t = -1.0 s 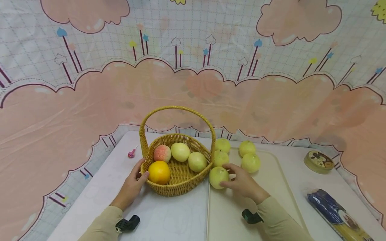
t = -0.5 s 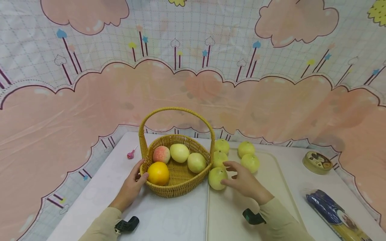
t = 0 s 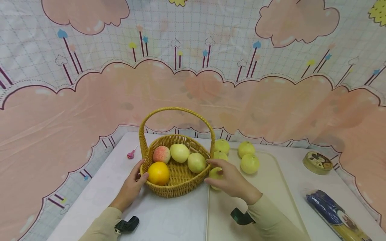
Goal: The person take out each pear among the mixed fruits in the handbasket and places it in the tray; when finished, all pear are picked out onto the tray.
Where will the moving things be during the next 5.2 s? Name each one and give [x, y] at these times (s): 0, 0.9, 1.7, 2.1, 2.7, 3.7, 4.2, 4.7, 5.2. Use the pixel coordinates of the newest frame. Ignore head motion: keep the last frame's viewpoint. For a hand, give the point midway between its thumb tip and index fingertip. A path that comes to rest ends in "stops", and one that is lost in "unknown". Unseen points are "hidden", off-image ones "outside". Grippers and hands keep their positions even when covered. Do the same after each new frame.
yellow-green pear: [197, 163] [195, 161] [189, 162] [187, 162] [184, 168] [185, 166] [191, 166] [201, 168] [217, 170]
right hand: [202, 170] [185, 157] [181, 159] [180, 162] [177, 166] [179, 163] [184, 163] [194, 166] [211, 168]

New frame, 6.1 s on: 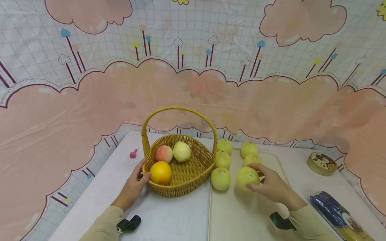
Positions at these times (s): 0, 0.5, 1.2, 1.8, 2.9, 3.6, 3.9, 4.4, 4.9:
yellow-green pear: [247, 179] [256, 182] [259, 183] stops
right hand: [242, 174] [250, 177] [254, 177] [253, 175] [245, 162] [207, 161] [194, 159] [178, 154] [176, 152]

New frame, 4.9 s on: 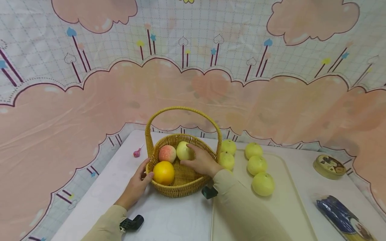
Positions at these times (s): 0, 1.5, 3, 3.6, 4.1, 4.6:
pale yellow-green pear: [185, 151] [182, 162] [183, 164] [183, 160] [195, 164] [217, 172]
right hand: [180, 152] [180, 153] [177, 162] [179, 156] [191, 160] [214, 169]

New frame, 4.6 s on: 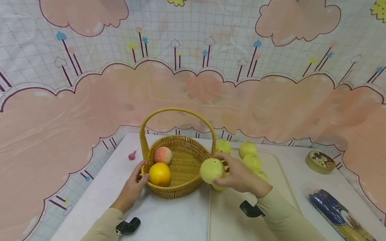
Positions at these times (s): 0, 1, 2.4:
pale yellow-green pear: [212, 171] [236, 176] [240, 181]
right hand: [208, 169] [234, 173] [236, 178]

